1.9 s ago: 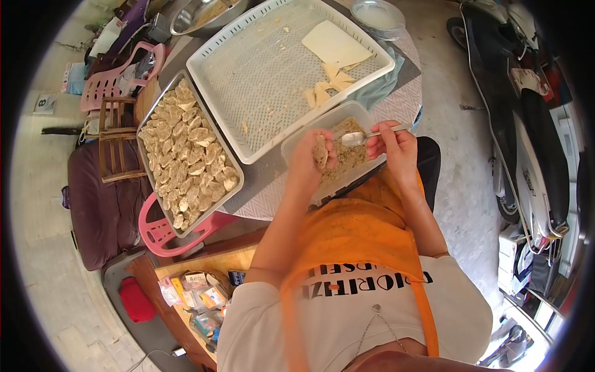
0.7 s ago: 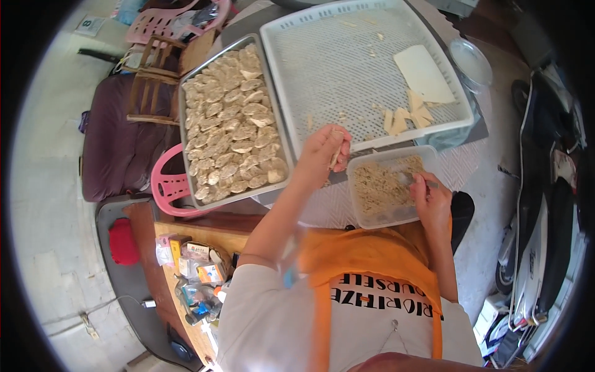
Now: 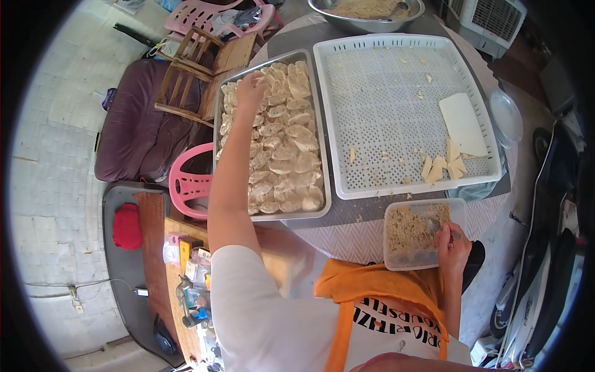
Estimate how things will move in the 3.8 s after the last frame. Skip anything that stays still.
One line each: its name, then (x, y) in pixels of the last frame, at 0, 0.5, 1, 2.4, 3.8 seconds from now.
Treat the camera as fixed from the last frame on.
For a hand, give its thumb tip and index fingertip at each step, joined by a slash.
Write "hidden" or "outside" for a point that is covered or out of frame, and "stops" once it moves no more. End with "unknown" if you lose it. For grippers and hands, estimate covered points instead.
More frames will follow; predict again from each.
metal spoon: (442, 230) (443, 235) (443, 227) (438, 244) (435, 232)
stuffed tofu triangle: (427, 167) (427, 167) (429, 170) (430, 221) (412, 215)
left hand: (264, 84)/(256, 72) (295, 77)/(294, 75) (434, 158)/(421, 149) (424, 218)/(434, 200) (409, 213)/(420, 201)
right hand: (446, 228)/(445, 229) (445, 232)/(445, 232) (441, 227)/(443, 227) (437, 254)/(441, 250) (438, 236)/(439, 237)

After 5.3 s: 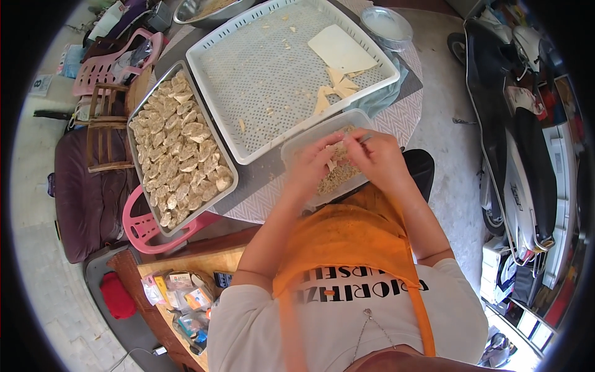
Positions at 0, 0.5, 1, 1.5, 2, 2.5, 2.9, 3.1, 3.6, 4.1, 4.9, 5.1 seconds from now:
metal spoon: (357, 139) (355, 141) (358, 150) (346, 141) (344, 150) (352, 140) hidden hidden hidden hidden hidden hidden
stuffed tofu triangle: (330, 158) (318, 146) (317, 150) (325, 148) (318, 151) hidden hidden hidden hidden hidden hidden hidden
left hand: (331, 154)/(340, 141) (318, 143)/(325, 130) (315, 135)/(326, 138) (332, 150)/(336, 140) (304, 135)/(326, 137) (311, 149)/(314, 150) (315, 142)/(310, 159) (311, 142)/(314, 158) (322, 148)/(323, 161) (312, 142)/(315, 158) (314, 145)/(316, 151) (314, 144)/(314, 153)
right hand: (349, 140)/(349, 145) (353, 137)/(359, 149) (357, 144)/(351, 157) (339, 136)/(339, 141) (352, 141)/(343, 149) (365, 133)/(355, 139) (350, 138)/(349, 149) (348, 139)/(348, 148) (346, 141)/(347, 148) stops

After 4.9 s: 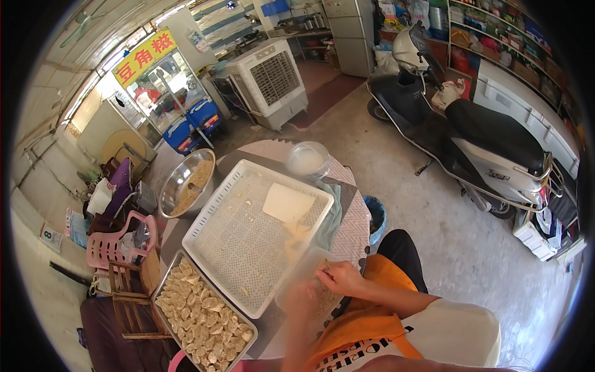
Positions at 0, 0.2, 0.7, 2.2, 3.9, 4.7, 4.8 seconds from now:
left hand: (303, 285)/(308, 288) (302, 284)/(307, 290) (296, 292)/(301, 300) (294, 289)/(301, 296) (280, 285)/(292, 297) (299, 290)/(293, 279) (303, 290)/(297, 279)
right hand: (320, 274)/(324, 274) (318, 274)/(323, 274) (319, 281)/(328, 283) (323, 279)/(325, 276) (316, 279)/(319, 278) (328, 262)/(323, 271) (324, 268)/(321, 275)

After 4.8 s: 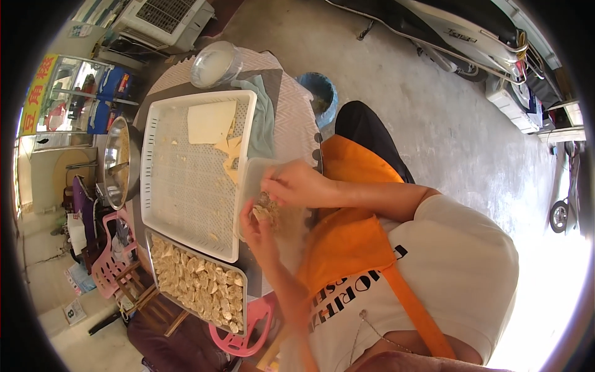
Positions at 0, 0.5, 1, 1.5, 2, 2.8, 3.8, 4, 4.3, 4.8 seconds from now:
metal spoon: hidden hidden hidden hidden (282, 187) (280, 190) (278, 171) (278, 179) (278, 188) (276, 178)
stuffed tofu triangle: (262, 213) (265, 224) (265, 226) (269, 222) (268, 217) (265, 223) (270, 216) (262, 222) (258, 221) (262, 212)
left hand: (261, 213)/(251, 201) (249, 213)/(262, 217) (242, 217)/(261, 227) (252, 210)/(265, 210) (247, 210)/(264, 198) (242, 213)/(265, 222) (256, 205)/(267, 202) (245, 210)/(262, 216) (236, 215)/(251, 216) (264, 204)/(262, 198)
right hand: (269, 182)/(270, 190) (269, 193)/(273, 191) (269, 200)/(272, 197) (271, 198)/(275, 196) (275, 194)/(275, 192) (278, 190)/(285, 190) (281, 162)/(278, 169) (278, 173)/(278, 178) (276, 189)/(278, 195) (278, 167)/(278, 175)

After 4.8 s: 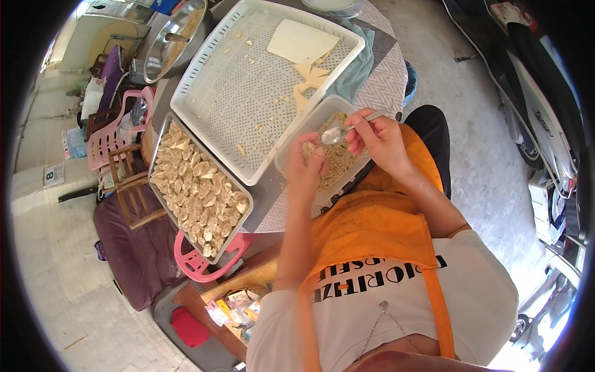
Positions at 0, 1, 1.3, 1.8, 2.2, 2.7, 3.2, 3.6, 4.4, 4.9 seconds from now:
metal spoon: (349, 127) hidden hidden (346, 137) (345, 138) (349, 137) (347, 141) (345, 136) (343, 140) (348, 128)
stuffed tofu triangle: (311, 152) (307, 161) (315, 154) (319, 165) (236, 145) (168, 156) hidden hidden hidden hidden
stuffed tofu triangle: (300, 101) (300, 101) (300, 101) (300, 101) (300, 101) (300, 101) (300, 101) (300, 101) (247, 114) (291, 134)
left hand: (318, 145)/(318, 139) (298, 147)/(311, 150) (305, 142)/(320, 135) (309, 141)/(320, 163) (237, 141)/(234, 137) (171, 155)/(165, 154) (168, 141)/(167, 139) (286, 96)/(287, 94) (257, 117)/(255, 106) (290, 135)/(290, 112)
right hand: (357, 118)/(351, 127) (332, 145)/(334, 142) (341, 139)/(341, 135) (344, 138)/(345, 136) (345, 137)/(347, 135) (349, 135)/(350, 135) (345, 139)/(347, 138) (345, 139)/(346, 137) (344, 135)/(344, 138) (354, 129)/(345, 125)

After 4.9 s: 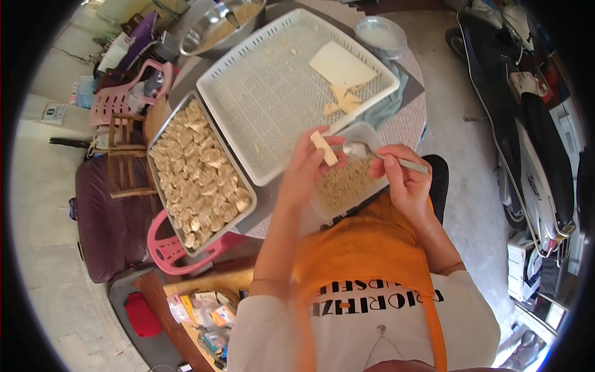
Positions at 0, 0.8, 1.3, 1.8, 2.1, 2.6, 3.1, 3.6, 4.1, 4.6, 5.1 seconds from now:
metal spoon: (380, 156) (356, 177) (349, 183) (340, 181) (358, 169) (373, 161) (357, 167) (388, 158) (367, 162) (359, 164) (354, 159)
stuffed tofu triangle: (324, 148) (342, 169) (316, 164) (317, 162) (324, 163) (343, 168) (343, 167) (338, 172) stops
left hand: (322, 149)/(326, 128) (336, 174)/(349, 159) (319, 163)/(326, 154) (318, 167)/(326, 151) (325, 169)/(335, 152) (345, 174)/(354, 153) (343, 166)/(348, 155) (340, 168)/(344, 159) (327, 156)/(342, 159) (313, 153)/(340, 156) (311, 153)/(339, 154)
right hand: (386, 158)/(379, 153) (356, 179)/(352, 173) (345, 179)/(343, 177) (336, 184)/(338, 191) (359, 165)/(353, 174) (379, 155)/(371, 159) (354, 168)/(354, 163) (396, 148)/(390, 154) (377, 155)/(369, 160) (362, 164)/(358, 169) (362, 156)/(355, 159)

